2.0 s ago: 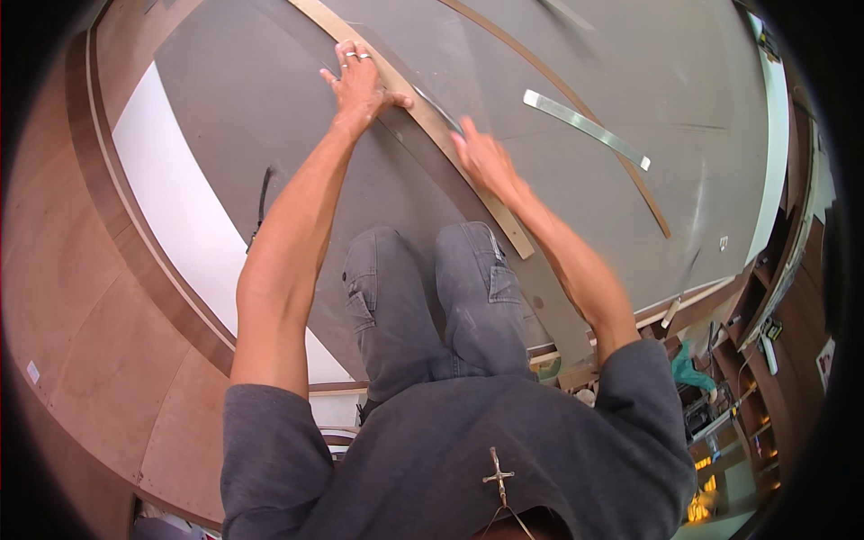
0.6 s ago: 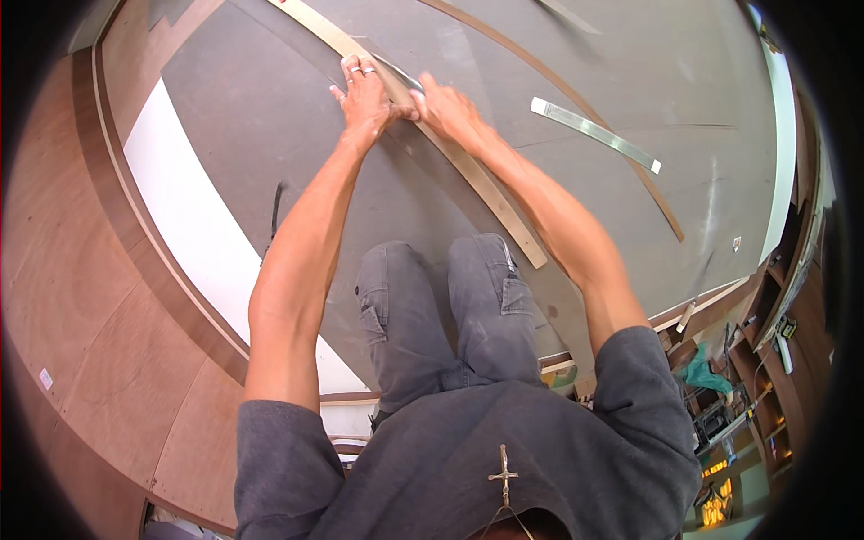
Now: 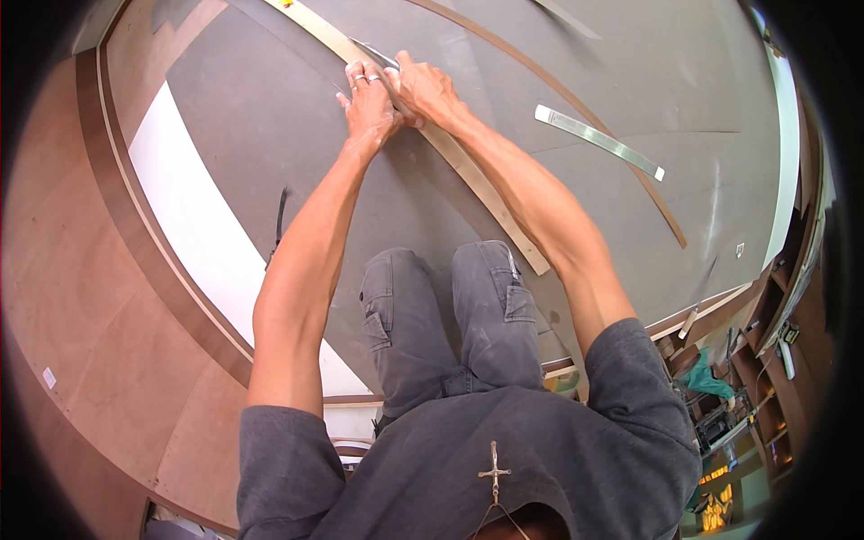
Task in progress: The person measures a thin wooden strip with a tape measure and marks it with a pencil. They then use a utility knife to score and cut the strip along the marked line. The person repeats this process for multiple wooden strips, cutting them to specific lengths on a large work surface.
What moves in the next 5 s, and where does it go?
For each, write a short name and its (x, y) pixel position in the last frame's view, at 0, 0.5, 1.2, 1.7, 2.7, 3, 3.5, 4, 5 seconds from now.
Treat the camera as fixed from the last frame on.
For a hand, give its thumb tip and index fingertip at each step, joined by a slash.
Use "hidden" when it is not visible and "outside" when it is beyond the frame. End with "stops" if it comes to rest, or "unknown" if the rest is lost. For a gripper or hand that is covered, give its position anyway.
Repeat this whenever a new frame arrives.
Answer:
knife with grey wrapped handle: (389, 61) (403, 70) (388, 61) (384, 59) (561, 101) stops
long wooden straightedge with yellow tab: (391, 89) (391, 89) (391, 89) (391, 89) (391, 89) (391, 89) (391, 89) (391, 89) (411, 46)
left hand: (421, 124)/(371, 67) (421, 119)/(372, 65) (418, 116)/(373, 66) (419, 121)/(371, 65) (421, 120)/(369, 66) (420, 113)/(374, 66) (424, 104)/(378, 67) (430, 119)/(382, 74) (424, 130)/(368, 74)
right hand: (388, 71)/(403, 69) (402, 84)/(416, 80) (389, 73)/(406, 69) (386, 71)/(400, 68) (566, 127)/(582, 116) (399, 66)/(411, 45) (377, 66)/(400, 56) (385, 68)/(404, 60) (494, 218)/(527, 189)

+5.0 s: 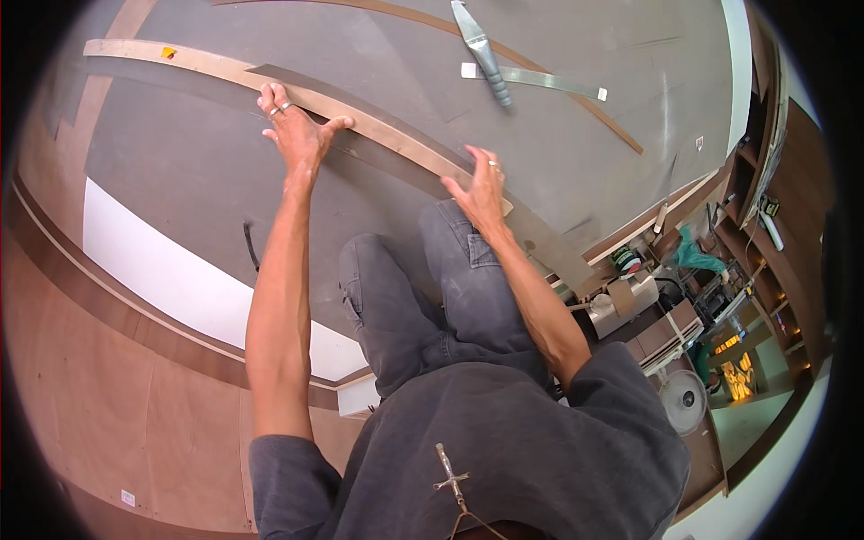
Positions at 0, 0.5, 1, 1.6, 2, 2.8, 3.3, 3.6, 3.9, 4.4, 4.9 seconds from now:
long wooden straightedge with yellow tab: (311, 101) (300, 74) (281, 80) (245, 86) (195, 87) (237, 93) (250, 120) stops
wide grey laminate strip: (391, 161) (397, 152) (414, 167) (378, 160) (324, 136) (396, 154) (365, 160) stops
left hand: (352, 119)/(276, 84) (349, 108)/(285, 76) (400, 146)/(359, 138) (352, 146)/(314, 142) (339, 150)/(306, 144) (298, 120)/(266, 105) (319, 221)/(296, 207) (431, 304)/(428, 281) (605, 460)/(626, 449) (601, 513)/(620, 502) (581, 531)/(601, 521)
right hand: (445, 180)/(470, 144) (450, 176)/(457, 154) (437, 169)/(441, 147) (365, 139)/(364, 115) (322, 121)/(320, 96) (298, 120)/(303, 96) (424, 250)/(423, 230) (425, 237)/(425, 219) (427, 223)/(425, 206) (422, 213)/(418, 200) (423, 216)/(417, 202)

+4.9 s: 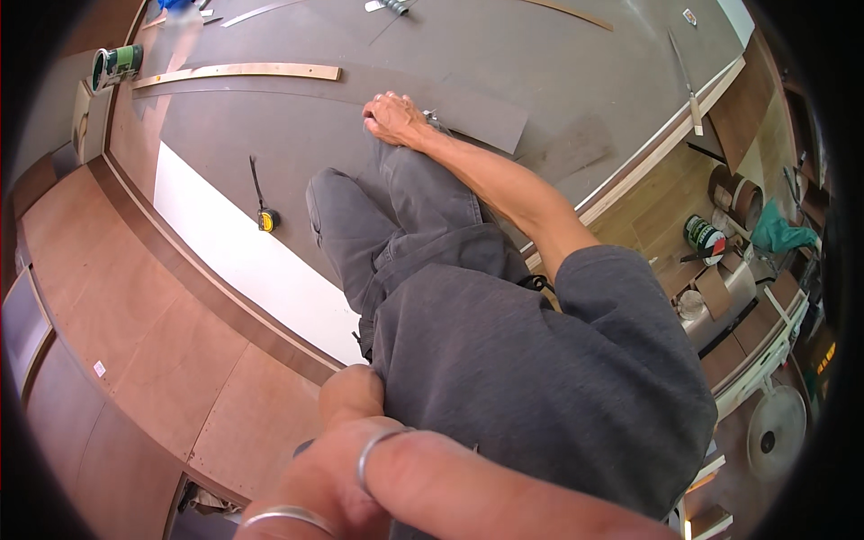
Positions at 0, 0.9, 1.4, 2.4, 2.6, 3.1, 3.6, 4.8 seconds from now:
long wooden straightedge with yellow tab: (227, 70) (295, 73) (213, 73) (332, 80) (357, 79) (347, 67) (341, 64) (368, 65)
left hand: outside (97, 320)/(87, 287) (187, 191)/(207, 155) (315, 92)/(307, 105) (325, 76)/(315, 89) (343, 72)/(332, 80) (348, 70)/(327, 83) (343, 72)/(322, 85)
right hand: (370, 123)/(370, 118) (310, 80)/(308, 56) (315, 81)/(314, 66) (519, 152)/(520, 129) (522, 156)/(523, 133) (541, 151)/(540, 128) stops

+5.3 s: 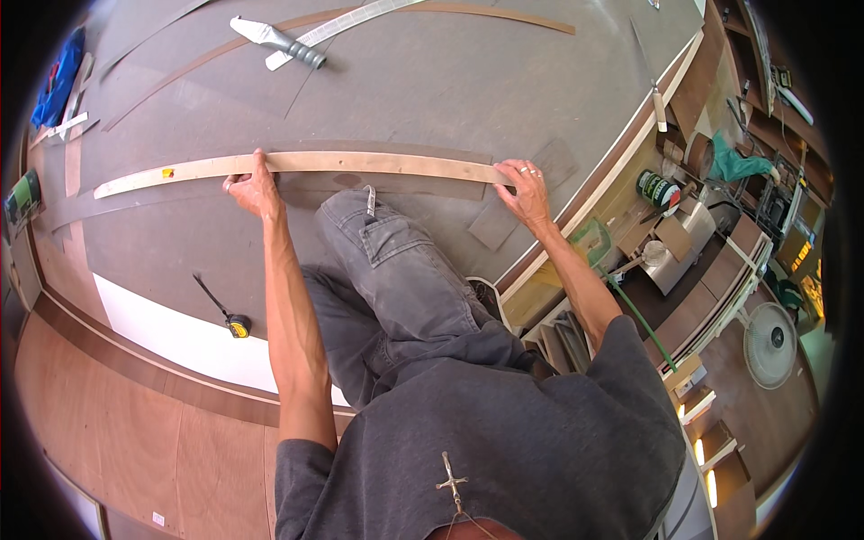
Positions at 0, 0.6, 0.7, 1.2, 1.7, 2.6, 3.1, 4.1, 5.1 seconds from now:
knife with grey wrapped handle: (278, 40) (278, 40) (278, 40) (278, 40) (278, 40) (278, 40) (278, 40) (278, 40) (257, 42)
long wooden straightedge with yellow tab: (297, 162) (271, 163) (266, 164) (258, 163) (258, 163) (236, 166) (235, 167) (231, 169) (207, 173)
left hand: (258, 150)/(240, 169) (225, 156)/(205, 179) (221, 157)/(202, 180) (221, 155)/(206, 174) (224, 155)/(206, 174) (228, 156)/(202, 180) (226, 158)/(200, 175) (255, 154)/(202, 167) (231, 172)/(194, 174)
right hand: (499, 186)/(498, 166) (472, 174)/(470, 154) (466, 174)/(464, 154) (465, 172)/(464, 151) (467, 172)/(465, 151) (472, 169)/(467, 146) (470, 169)/(466, 148) (467, 167)/(465, 146) (276, 55)/(268, 34)

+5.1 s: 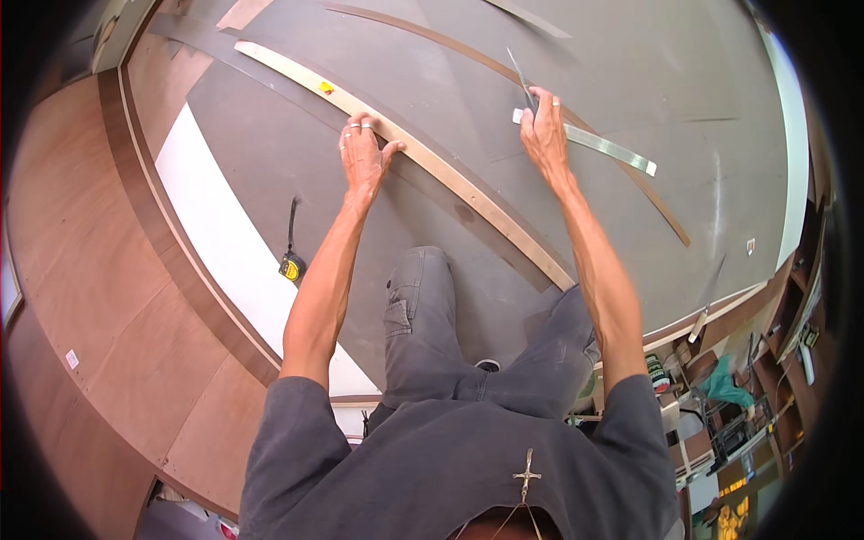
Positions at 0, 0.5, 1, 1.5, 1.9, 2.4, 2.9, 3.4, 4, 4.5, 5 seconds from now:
knife with grey wrapped handle: (525, 89) (350, 84) (383, 119) (369, 90) (348, 90) (374, 99) (478, 186) (326, 72) (394, 111) (491, 197) (328, 69)
long wooden straightedge with yellow tab: (401, 140) (381, 128) stops
left hand: (404, 150)/(371, 120) (405, 152)/(350, 107) (403, 154)/(348, 113) (406, 151)/(351, 111) (408, 153)/(356, 111) (409, 151)/(355, 109) (411, 154)/(354, 112) (410, 150)/(358, 109) (408, 151)/(352, 109) (412, 152)/(352, 109) (409, 150)/(361, 108)
right hand: (524, 109)/(533, 89) (360, 97)/(361, 85) (402, 139)/(398, 124) (381, 105)/(388, 96) (363, 111)/(367, 98) (394, 119)/(399, 107) (494, 209)/(494, 190) (347, 92)/(355, 84) (417, 135)/(421, 123) (503, 221)/(506, 202) (348, 95)/(359, 87)

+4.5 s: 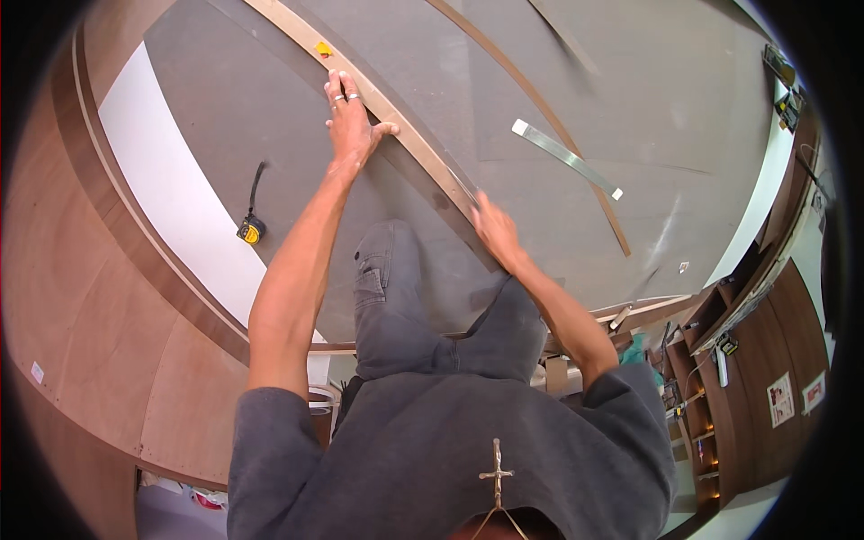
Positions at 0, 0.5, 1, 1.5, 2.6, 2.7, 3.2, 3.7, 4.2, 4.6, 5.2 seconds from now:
knife with grey wrapped handle: (470, 194) (336, 41) (436, 158) (394, 109) (389, 40) (389, 40) (389, 40) (389, 40) (389, 40) (389, 40) (441, 63)
right hand: (472, 210)/(477, 192) (342, 62)/(353, 52) (442, 171)/(446, 159) (404, 132)/(409, 110) (301, 40)/(321, 5) (304, 37)/(324, 4) (314, 35)/(332, 1) (314, 42)/(339, 11) (314, 46)/(341, 23) (317, 52)/(342, 25) (468, 86)/(488, 67)

